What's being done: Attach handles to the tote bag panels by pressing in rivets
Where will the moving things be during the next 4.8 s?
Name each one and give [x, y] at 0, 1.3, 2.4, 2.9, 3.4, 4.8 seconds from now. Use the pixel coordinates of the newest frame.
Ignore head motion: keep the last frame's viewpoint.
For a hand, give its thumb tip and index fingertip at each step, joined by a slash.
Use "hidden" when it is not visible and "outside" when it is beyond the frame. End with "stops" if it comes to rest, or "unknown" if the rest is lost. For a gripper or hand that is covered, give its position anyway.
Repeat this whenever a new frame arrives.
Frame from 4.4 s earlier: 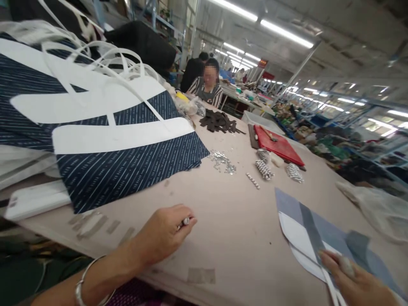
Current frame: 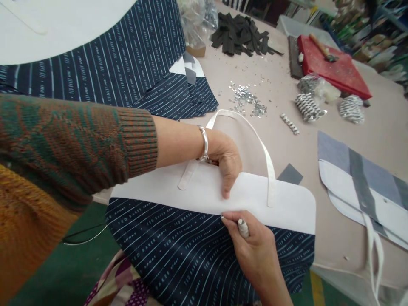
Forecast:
navy and white tote bag panel: [214, 218] [208, 226] [202, 173] [201, 171] [201, 171] [197, 160]
white-handled hand tool: [243, 228] [244, 229] [335, 174] hidden hidden [211, 177]
left hand: [222, 201]/[225, 197] [230, 213]/[231, 212] [197, 204]/[209, 200] unknown
right hand: [228, 219]/[224, 221] [229, 219]/[233, 228] [318, 168]/[308, 172] [242, 116]/[247, 117] [238, 114]/[243, 116] [213, 174]/[208, 169]

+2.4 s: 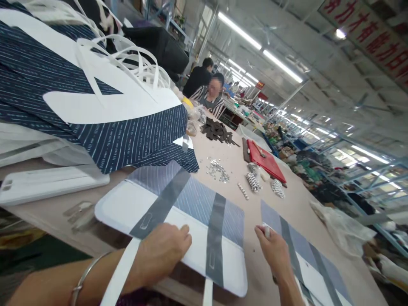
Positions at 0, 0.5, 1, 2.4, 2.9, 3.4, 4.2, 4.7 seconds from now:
navy and white tote bag panel: [182, 223] [178, 222] [178, 222] [180, 211] stops
white-handled hand tool: [267, 233] hidden hidden [186, 229] [207, 223] [197, 217] [197, 211] [195, 212]
right hand: [258, 227]/[254, 231] [214, 181]/[218, 182] [213, 179]/[215, 180] [189, 225]/[184, 221] [200, 219]/[197, 214] [189, 218]/[187, 219] [189, 217]/[189, 223] [190, 216]/[190, 223]

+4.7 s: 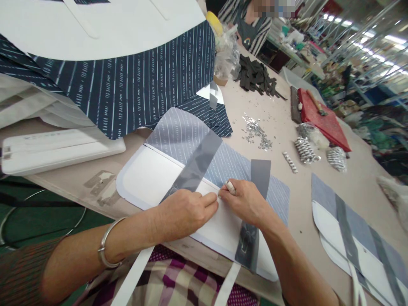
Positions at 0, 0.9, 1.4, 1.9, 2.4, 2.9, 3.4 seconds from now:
white-handled hand tool: [231, 187] [274, 198] [249, 197] [246, 194] [249, 197] [239, 188] [213, 175]
left hand: [208, 211]/[212, 208] [206, 208]/[218, 202] [209, 208]/[220, 201] [210, 209]/[218, 203] [209, 209]/[217, 203] [208, 207]/[211, 205] [205, 208]/[209, 212]
right hand: [224, 191]/[224, 199] [266, 176]/[263, 182] [280, 181]/[273, 187] [276, 176]/[264, 182] [280, 179]/[269, 187] [229, 172]/[221, 183] [194, 166]/[193, 178]

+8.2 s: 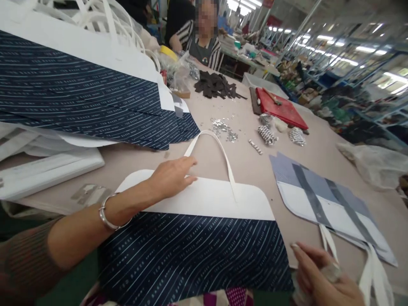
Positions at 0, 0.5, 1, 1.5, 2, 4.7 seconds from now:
navy and white tote bag panel: [194, 219] [185, 220] [187, 218] [187, 218] [188, 220] [192, 178]
white-handled hand tool: [322, 279] [225, 222] [221, 223] [221, 221] [221, 221] [231, 147]
left hand: [193, 177]/[194, 165] [201, 190]/[201, 177] [198, 198]/[200, 195] [202, 203]/[205, 205] [204, 202]/[205, 206] [198, 216]/[204, 203]
right hand: [293, 247]/[293, 246] [207, 218]/[206, 223] [206, 219]/[204, 223] [207, 217]/[211, 224] [208, 215]/[211, 223] [215, 140]/[218, 145]

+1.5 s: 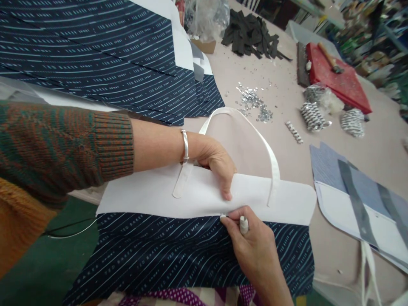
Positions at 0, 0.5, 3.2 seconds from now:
navy and white tote bag panel: [204, 218] [206, 222] [211, 166]
white-handled hand tool: [244, 224] [244, 225] [267, 131]
left hand: [226, 206]/[227, 205] [229, 205]/[228, 206] [214, 209]/[222, 196]
right hand: [226, 216]/[230, 224] [229, 215]/[230, 223] [246, 118]/[248, 125]

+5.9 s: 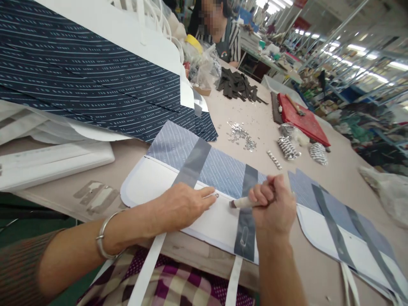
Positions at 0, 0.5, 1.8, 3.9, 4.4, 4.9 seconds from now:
navy and white tote bag panel: [209, 186] [209, 186] [209, 186] [197, 180] [260, 204] [375, 248]
white-handled hand tool: [255, 199] [242, 197] [235, 192] [241, 270] [288, 264] [354, 255]
bunch of silver rivets: hidden hidden hidden hidden [198, 177] [206, 191]
right hand: [276, 174]/[268, 181] [269, 180]/[262, 186] [228, 178]/[220, 186] [244, 293]/[247, 245] unknown

